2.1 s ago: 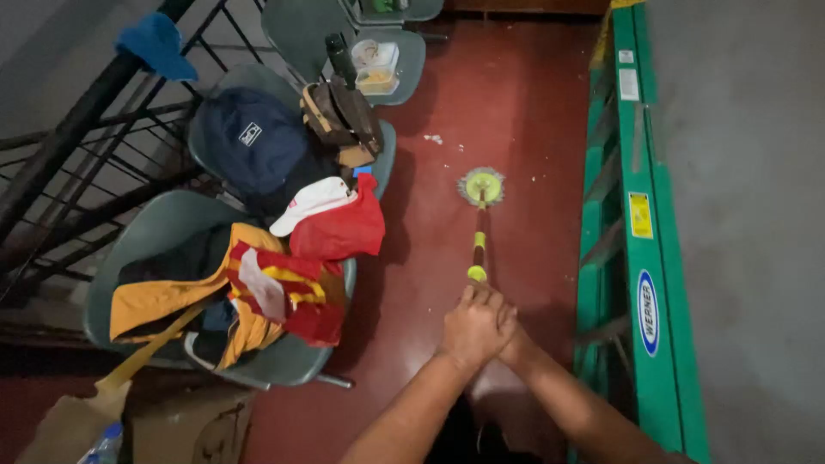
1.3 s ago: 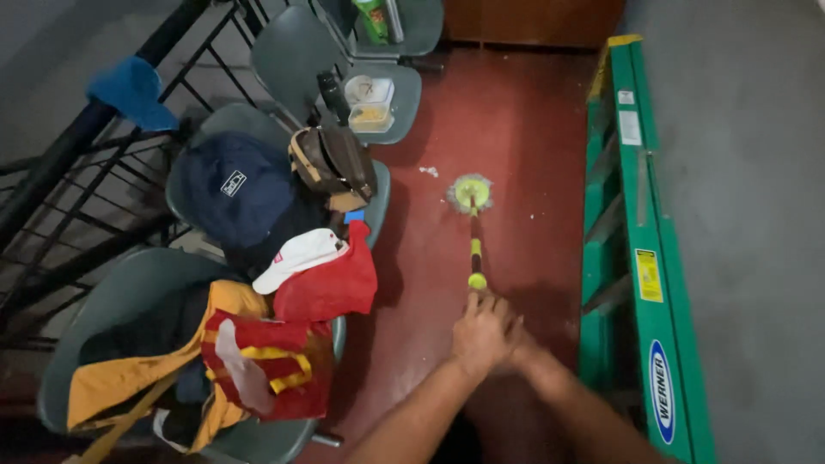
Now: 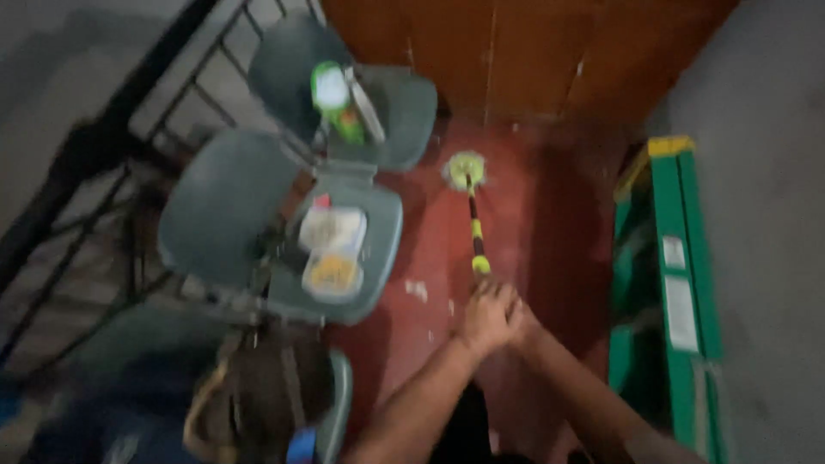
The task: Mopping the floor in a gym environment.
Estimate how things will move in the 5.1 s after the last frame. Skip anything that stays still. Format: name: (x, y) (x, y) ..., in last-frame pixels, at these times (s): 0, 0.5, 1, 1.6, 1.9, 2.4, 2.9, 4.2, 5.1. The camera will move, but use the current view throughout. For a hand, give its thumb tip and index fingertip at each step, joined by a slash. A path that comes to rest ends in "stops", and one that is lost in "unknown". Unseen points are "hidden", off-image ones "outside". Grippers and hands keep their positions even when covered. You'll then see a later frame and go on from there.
spin mop with lime-green head and striped handle: (476, 228) (461, 143) (471, 126) (500, 137) (507, 195) (515, 237) (516, 158) (511, 163) (493, 270)
left hand: (519, 302)/(511, 293) (494, 201)/(487, 193) (505, 171)/(498, 166) (551, 197)/(539, 185) (562, 267)/(552, 256) (581, 316)/(569, 301) (577, 213)/(568, 204) (579, 207)/(568, 202) (548, 338)/(535, 332)
right hand: (485, 307)/(482, 298) (471, 213)/(464, 208) (479, 211)/(473, 203) (519, 210)/(503, 205) (519, 285)/(505, 273) (535, 320)/(519, 307) (554, 226)/(541, 217) (521, 245)/(523, 233) (495, 354)/(481, 327)

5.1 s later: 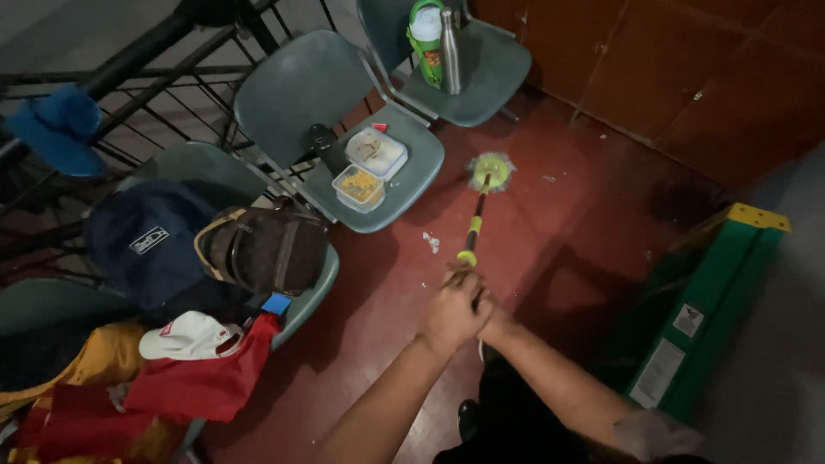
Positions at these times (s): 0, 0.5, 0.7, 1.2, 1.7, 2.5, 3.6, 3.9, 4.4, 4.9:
spin mop with lime-green head and striped handle: (476, 224) (488, 141) (484, 132) (437, 171) (356, 260) outside (325, 326) (360, 277) (402, 178) (437, 132)
left hand: (486, 294)/(478, 285) (506, 195)/(499, 188) (504, 175)/(500, 167) (452, 244)/(441, 222) (341, 366)/(349, 335) outside (318, 433)/(314, 407) (369, 358)/(361, 340) (413, 248)/(412, 237) (433, 184)/(433, 174)
right hand: (449, 300)/(447, 272) (477, 212)/(473, 189) (473, 199)/(468, 177) (424, 252)/(424, 237) (359, 330)/(361, 301) outside (335, 381)/(337, 359) (356, 340)/(359, 317) (391, 248)/(394, 228) (443, 212)/(437, 204)

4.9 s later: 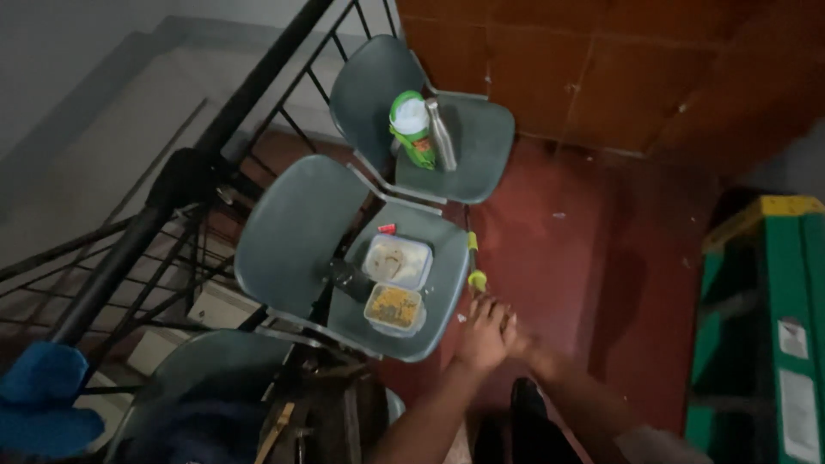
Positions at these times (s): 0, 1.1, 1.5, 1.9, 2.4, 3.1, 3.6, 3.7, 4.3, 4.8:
spin mop with lime-green head and striped handle: (472, 241) (473, 375) outside outside outside outside outside outside outside outside
left hand: (512, 319)/(504, 305) outside outside outside outside outside unknown
right hand: (499, 316)/(487, 307) outside/(460, 442) outside outside outside outside outside outside outside outside

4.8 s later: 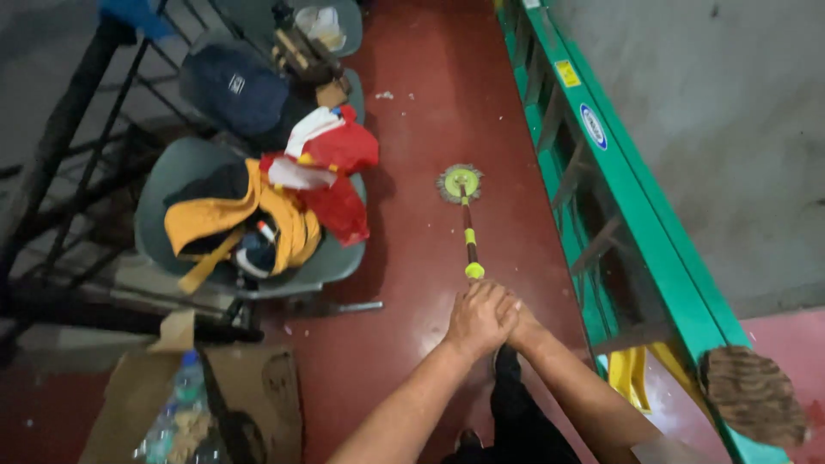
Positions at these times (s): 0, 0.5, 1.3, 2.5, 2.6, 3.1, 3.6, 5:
spin mop with lime-green head and striped handle: (469, 236) (476, 158) (465, 40) outside outside outside outside outside
left hand: (515, 307)/(505, 294) (523, 192)/(513, 186) (491, 70)/(485, 66) outside outside outside outside outside
right hand: (471, 316)/(466, 297) (483, 230)/(481, 223) (456, 104)/(455, 100) (460, 20)/(458, 14) (457, 24)/(456, 19) (444, 0)/outside outside (441, 26)/(437, 21)

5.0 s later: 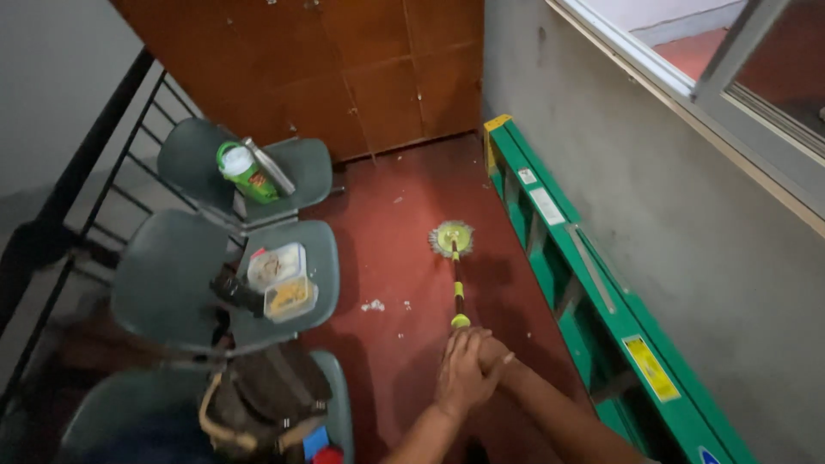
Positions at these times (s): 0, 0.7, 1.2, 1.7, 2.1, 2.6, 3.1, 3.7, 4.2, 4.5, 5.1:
spin mop with lime-green head and striped handle: (459, 289) outside outside outside outside hidden hidden hidden hidden hidden outside
left hand: (506, 358)/(486, 332) outside outside unknown
right hand: (457, 361)/(449, 348) outside outside outside outside unknown

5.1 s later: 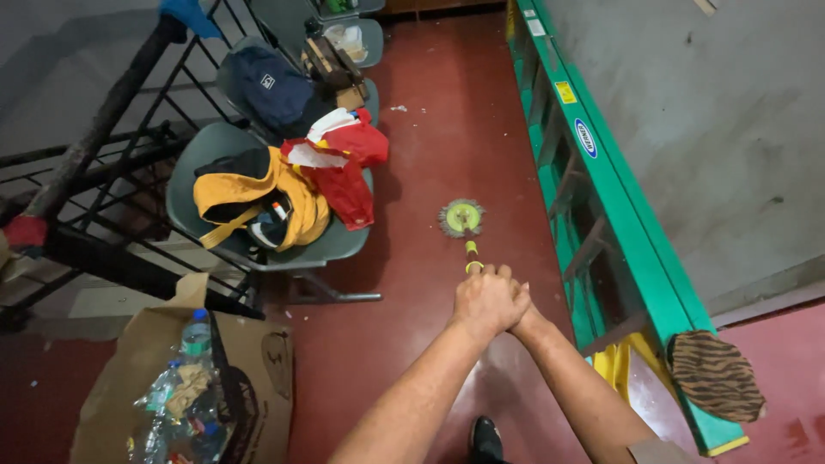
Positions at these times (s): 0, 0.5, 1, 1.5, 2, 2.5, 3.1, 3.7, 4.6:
spin mop with lime-green head and striped handle: (470, 247) (485, 236) (480, 227) (470, 197) (445, 140) (441, 124) (436, 101) (452, 60) (469, 20)
left hand: (525, 287)/(504, 282) (547, 267)/(525, 261) (538, 256)/(517, 252) (518, 222)/(499, 219) (482, 149)/(466, 148) (472, 137)/(459, 136) (471, 125)/(458, 125) (477, 74)/(466, 75) (498, 33)/(487, 34)
right hand: (481, 313)/(484, 311) (494, 295)/(497, 293) (489, 283)/(492, 282) (481, 259)/(485, 260) (457, 203)/(455, 194) (449, 181)/(449, 181) (438, 148)/(435, 134) (451, 113)/(446, 102) (471, 74)/(468, 63)

